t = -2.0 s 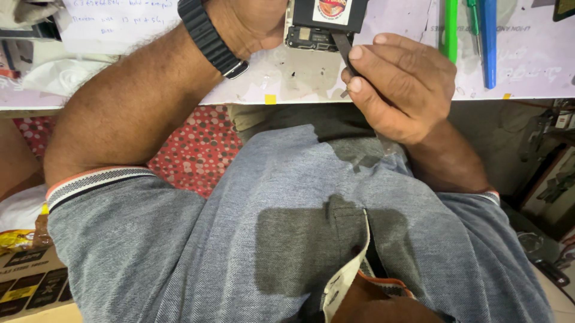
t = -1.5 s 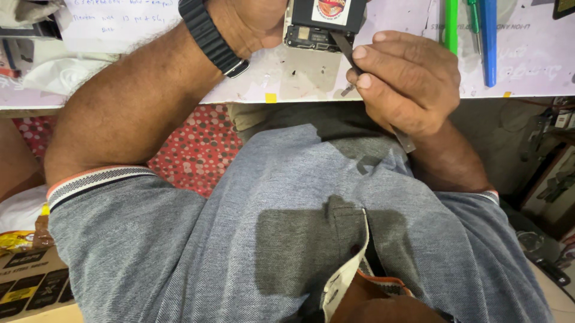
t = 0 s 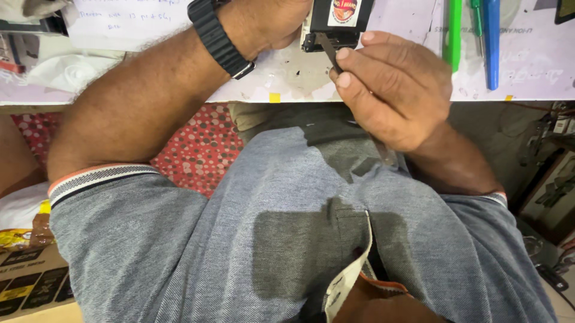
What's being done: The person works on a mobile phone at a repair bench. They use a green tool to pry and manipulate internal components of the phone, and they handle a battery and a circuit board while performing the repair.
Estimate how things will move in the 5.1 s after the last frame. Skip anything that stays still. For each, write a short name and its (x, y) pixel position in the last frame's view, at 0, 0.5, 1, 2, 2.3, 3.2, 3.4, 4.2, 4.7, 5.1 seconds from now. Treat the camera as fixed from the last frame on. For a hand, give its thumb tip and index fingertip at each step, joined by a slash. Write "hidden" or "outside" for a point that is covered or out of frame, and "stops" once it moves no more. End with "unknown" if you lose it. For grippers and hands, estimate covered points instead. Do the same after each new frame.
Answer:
opened mobile phone: (332, 22) (329, 20) (329, 22) (332, 14) (336, 17) (340, 3) outside (334, 12) (332, 18) outside
black Riviera phone battery: (343, 12) (340, 9) (342, 10) outside (357, 1) outside outside (347, 1) (340, 7) outside
flat metal prying blade: (353, 94) (344, 91) (367, 88) (420, 41) (430, 32) (372, 84) (369, 88) (461, 57) (468, 21) outside
right hand: (328, 80)/(339, 76) (331, 81)/(336, 79) (335, 70)/(349, 64) (380, 29)/(400, 19) (375, 17)/(396, 11) (345, 50)/(364, 48) (347, 55)/(363, 51) (417, 34)/(449, 32) (459, 2)/(438, 10) (378, 10)/outside

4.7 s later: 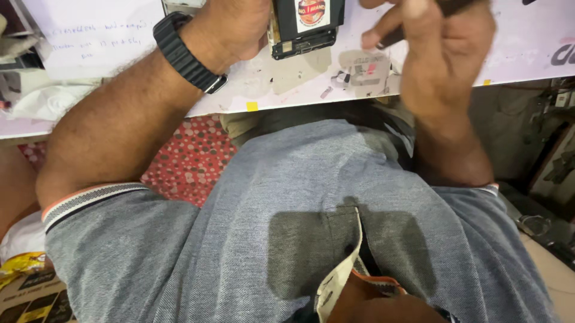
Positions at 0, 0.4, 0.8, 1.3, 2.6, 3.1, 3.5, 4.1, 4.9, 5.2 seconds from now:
opened mobile phone: (301, 25) (311, 8) (309, 5) (302, 12) (301, 24) (298, 21) (332, 29) (323, 54) stops
black Riviera phone battery: (310, 13) outside outside outside (352, 12) (362, 14) outside outside outside outside
flat metal prying blade: (422, 20) outside outside outside (399, 77) (437, 30) outside outside hidden hidden
right hand: (409, 3)/(394, 11) (339, 15)/outside (343, 20)/outside (383, 10)/(387, 3) (389, 7)/(383, 6) outside/(403, 6) outside outside outside outside

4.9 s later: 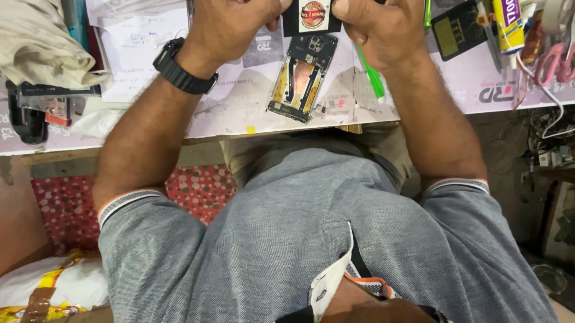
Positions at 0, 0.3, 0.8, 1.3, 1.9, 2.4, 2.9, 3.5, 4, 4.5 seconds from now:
black Riviera phone battery: (313, 11) (310, 11) (310, 8) (308, 9) (309, 8) (308, 12) (308, 12) (307, 11) outside (273, 3)
flat metal prying blade: hidden hidden outside hidden hidden hidden hidden hidden (327, 66) hidden
left hand: outside/(281, 10) outside/(277, 14) (280, 7)/(272, 23) (282, 6)/(278, 18) (279, 5)/(276, 13) outside/(273, 19) outside/(269, 19) outside/(272, 19) (285, 3)/(301, 9) outside
right hand: outside/(352, 9) (337, 2)/(353, 11) (338, 11)/(345, 3) (322, 1)/(338, 16) outside/(355, 19) (340, 2)/(350, 20) (338, 4)/(351, 21) (336, 7)/(348, 18) (289, 40)/(291, 2) (284, 32)/outside

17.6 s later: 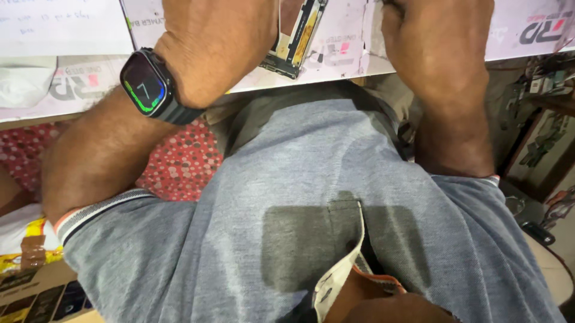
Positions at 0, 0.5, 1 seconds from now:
right hand: (398, 15)/(398, 5) (342, 43)/(356, 20) (323, 50)/(331, 10)

